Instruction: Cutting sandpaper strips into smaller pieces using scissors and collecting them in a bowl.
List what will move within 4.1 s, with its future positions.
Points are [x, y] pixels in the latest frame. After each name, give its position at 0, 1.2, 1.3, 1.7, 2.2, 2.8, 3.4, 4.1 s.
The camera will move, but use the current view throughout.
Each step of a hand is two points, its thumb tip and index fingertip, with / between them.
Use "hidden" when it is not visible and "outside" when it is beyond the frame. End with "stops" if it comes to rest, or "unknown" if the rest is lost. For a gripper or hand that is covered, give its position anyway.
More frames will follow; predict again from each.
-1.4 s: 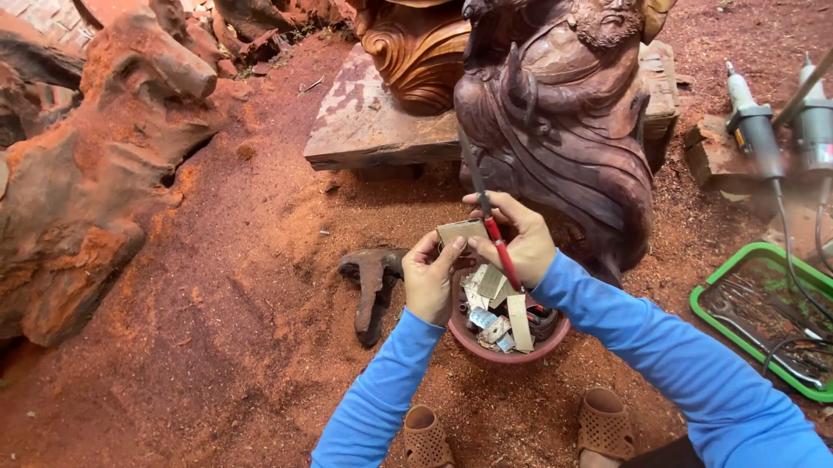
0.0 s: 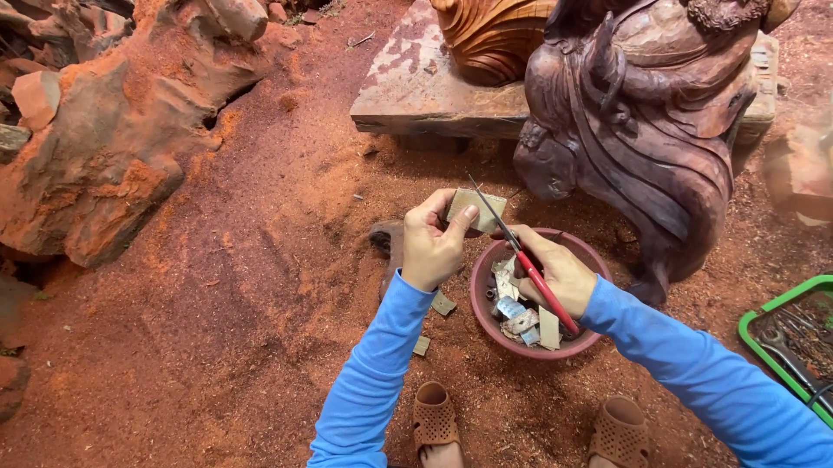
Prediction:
red-handled scissors: [517, 247] [517, 257] [515, 255] [518, 258] [519, 254] [475, 228] [455, 224] [482, 180]
beige sandpaper strips: [478, 211] [470, 221] [470, 221] [473, 229] [483, 239] [450, 223] [433, 211] [445, 197]
left hand: [472, 204]/[473, 199] [463, 215]/[466, 213] [464, 219]/[471, 221] [471, 230]/[476, 232] [480, 227]/[476, 243] [443, 203]/[453, 216] [429, 196]/[436, 208] [434, 195]/[442, 186]
right hand: [524, 286]/[496, 241] [529, 288]/[487, 230] [527, 290]/[488, 236] [528, 295]/[487, 242] [533, 291]/[489, 247] [476, 249]/[451, 200] [457, 245]/[434, 203] [458, 196]/[467, 150]

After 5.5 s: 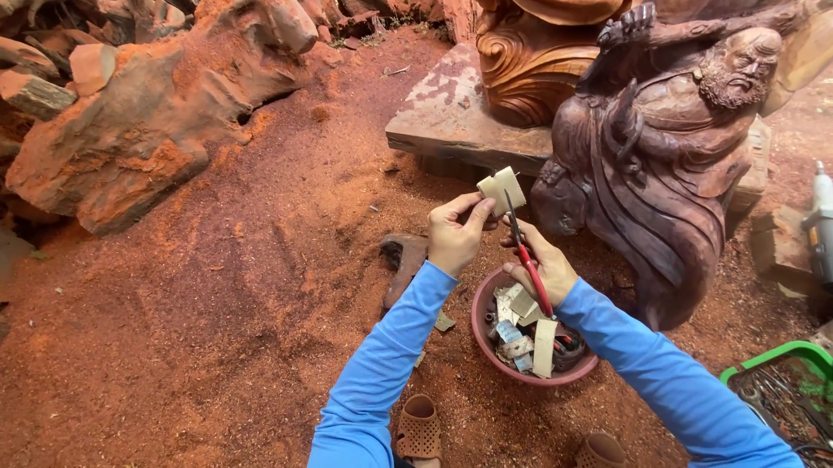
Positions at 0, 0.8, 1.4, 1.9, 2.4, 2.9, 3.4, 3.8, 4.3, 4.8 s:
red-handled scissors: [521, 246] [510, 252] [515, 258] [518, 258] [519, 256] [516, 262] [522, 259] [550, 228] [564, 228] [531, 256]
beige sandpaper strips: [501, 191] [497, 206] [489, 210] [497, 213] [500, 215] [499, 222] [456, 199] [511, 245] [511, 254] [447, 295]
left hand: [490, 199]/[491, 196] [487, 211]/[491, 218] [480, 215]/[483, 225] [489, 220]/[492, 232] [493, 223]/[496, 235] [493, 230]/[494, 240] [456, 204]/[456, 200] [523, 263]/[508, 226] [510, 286]/[501, 247] [451, 319]/[433, 294]
right hand: [502, 265]/[501, 217] [515, 282]/[499, 248] [521, 278]/[502, 242] [522, 278]/[502, 247] [507, 278]/[500, 255] [519, 286]/[500, 265] [517, 284]/[506, 250] [522, 250]/[529, 220] [537, 259]/[540, 222] [517, 282]/[514, 249]

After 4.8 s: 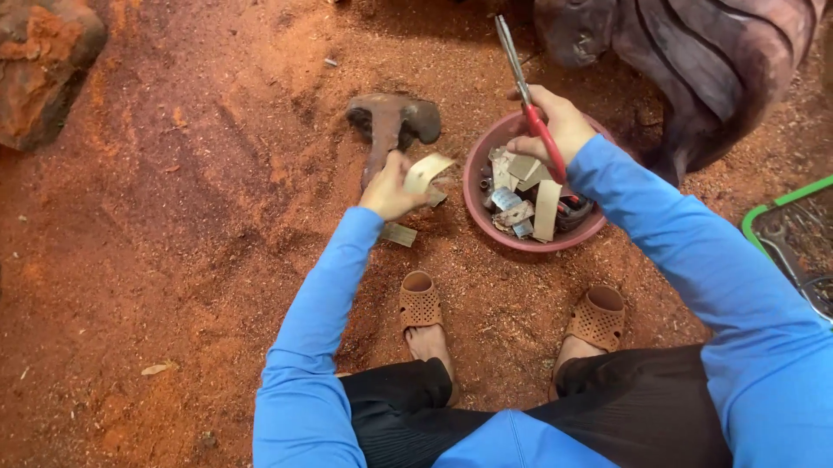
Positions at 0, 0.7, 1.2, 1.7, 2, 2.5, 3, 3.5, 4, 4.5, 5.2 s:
red-handled scissors: [530, 109] [587, 108] [603, 119] [577, 85] [561, 74] [468, 156] [590, 50] [602, 46] [602, 60] [599, 63] [625, 45]
beige sandpaper strips: [427, 172] [411, 220] stops
beige sandpaper strips: hidden hidden hidden [516, 143] [491, 138] [491, 84] [493, 107] [514, 82] [510, 86] [511, 93] [519, 92]
left hand: [435, 201]/[410, 173] [530, 177]/[518, 166] [507, 165]/[505, 168] [494, 157]/[493, 158] [463, 152]/[463, 158] [470, 103]/[479, 115] [468, 105]/[482, 101] [478, 116]/[479, 70] [463, 107]/[468, 71] [475, 102]/[470, 77] [474, 112]/[472, 98]
right hand: [511, 149]/[507, 101] [578, 130]/[584, 92] [599, 140]/[603, 109] [546, 117]/[553, 75] [552, 99]/[552, 46] [474, 157]/[450, 129] [535, 77]/[563, 20] [556, 81]/[577, 27] [558, 85]/[575, 27] [559, 89]/[568, 39] [567, 77]/[582, 29]

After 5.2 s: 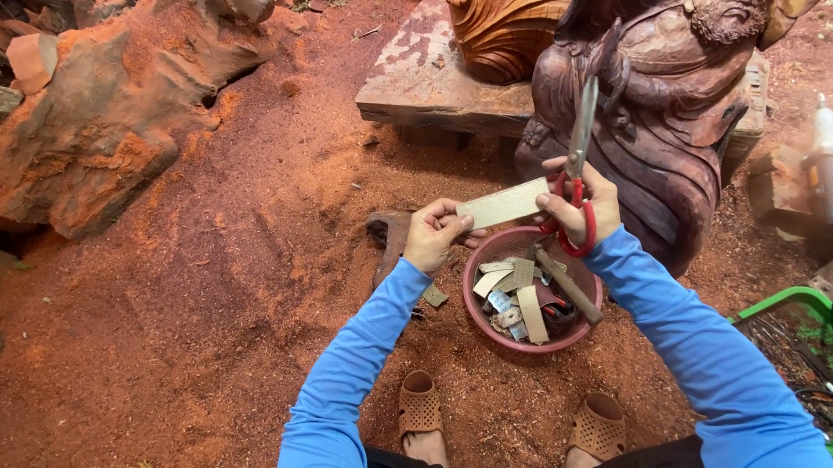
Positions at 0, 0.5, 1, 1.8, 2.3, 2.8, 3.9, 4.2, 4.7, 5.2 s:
red-handled scissors: [573, 178] [536, 198] [541, 204] [532, 212] [500, 239] [497, 242] [496, 249] stops
beige sandpaper strips: [504, 205] [510, 241] [498, 216] [495, 221] [453, 205] [457, 210] [457, 214] [460, 214] stops
left hand: [471, 218]/[470, 208] [502, 260]/[503, 247] [488, 221]/[475, 186] [496, 220]/[488, 215] [453, 199]/[441, 196] [452, 203]/[440, 200] [459, 206]/[449, 202] [458, 205]/[448, 200] [460, 212]/[462, 217] [460, 215]/[464, 220]
right hand: [536, 196]/[544, 168] [512, 220]/[513, 190] [507, 235]/[506, 195] [503, 227]/[509, 198] [493, 266]/[481, 220] [496, 276]/[479, 231] [486, 281]/[468, 233] [501, 278]/[478, 237] [507, 276]/[476, 235] [504, 278]/[470, 240]

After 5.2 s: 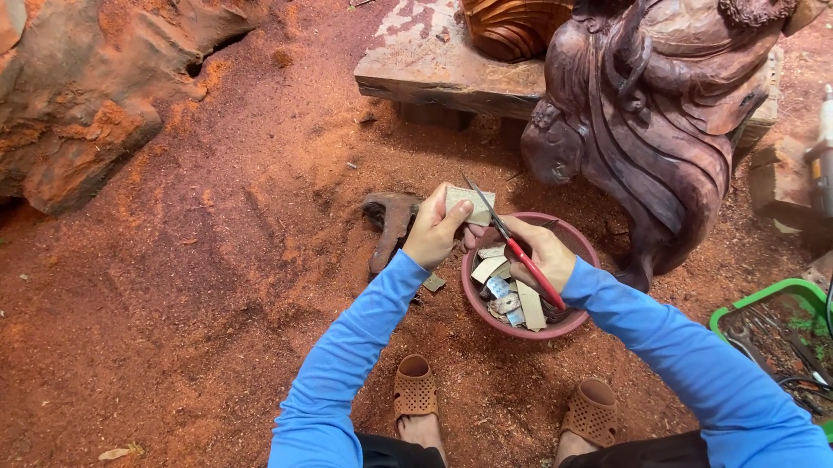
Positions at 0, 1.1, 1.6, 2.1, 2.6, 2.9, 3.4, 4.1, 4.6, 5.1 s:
red-handled scissors: [508, 239] [493, 237] [474, 231] [501, 187] [501, 196] [506, 190] [477, 227] [480, 224] stops
beige sandpaper strips: [470, 205] [465, 220] [455, 226] [447, 203] [475, 215] [476, 208] [448, 168] [459, 173] [450, 167] [452, 170]
left hand: [467, 201]/[471, 205] [461, 210]/[459, 225] [447, 200]/[463, 218] [436, 196]/[442, 197] [464, 227]/[469, 214] [462, 212]/[464, 206] [442, 180]/[436, 175] [450, 181]/[446, 178] [443, 177]/[434, 175] [445, 181]/[436, 179]
right hand: [513, 268]/[478, 227] [501, 269]/[466, 236] [469, 253]/[446, 201] [472, 207]/[474, 165] [483, 209]/[481, 161] [484, 205]/[489, 160] [472, 253]/[460, 206] [470, 255]/[456, 201] [476, 247]/[456, 189] [477, 250]/[455, 192]

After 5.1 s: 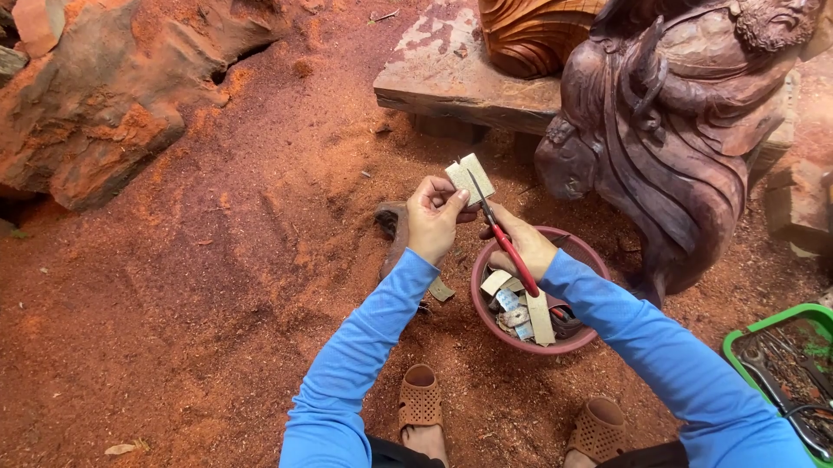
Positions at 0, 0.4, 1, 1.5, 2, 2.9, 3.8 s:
red-handled scissors: [497, 230] [496, 230] [498, 233] [500, 238] [505, 247] [546, 313] [537, 315]
beige sandpaper strips: [470, 179] [469, 181] [472, 184] [477, 197] [480, 207] [407, 247] [496, 277]
left hand: [463, 189]/[454, 188] [463, 192]/[455, 190] [467, 193]/[460, 192] [474, 197]/[473, 208] [477, 207]/[475, 222] [420, 247]/[399, 236] [490, 299]/[485, 274]
right hand: [492, 259]/[472, 201] [491, 261]/[472, 204] [500, 255]/[480, 228] [494, 256]/[474, 232] [499, 270]/[487, 246] [552, 327]/[553, 304] [504, 301]/[505, 283]

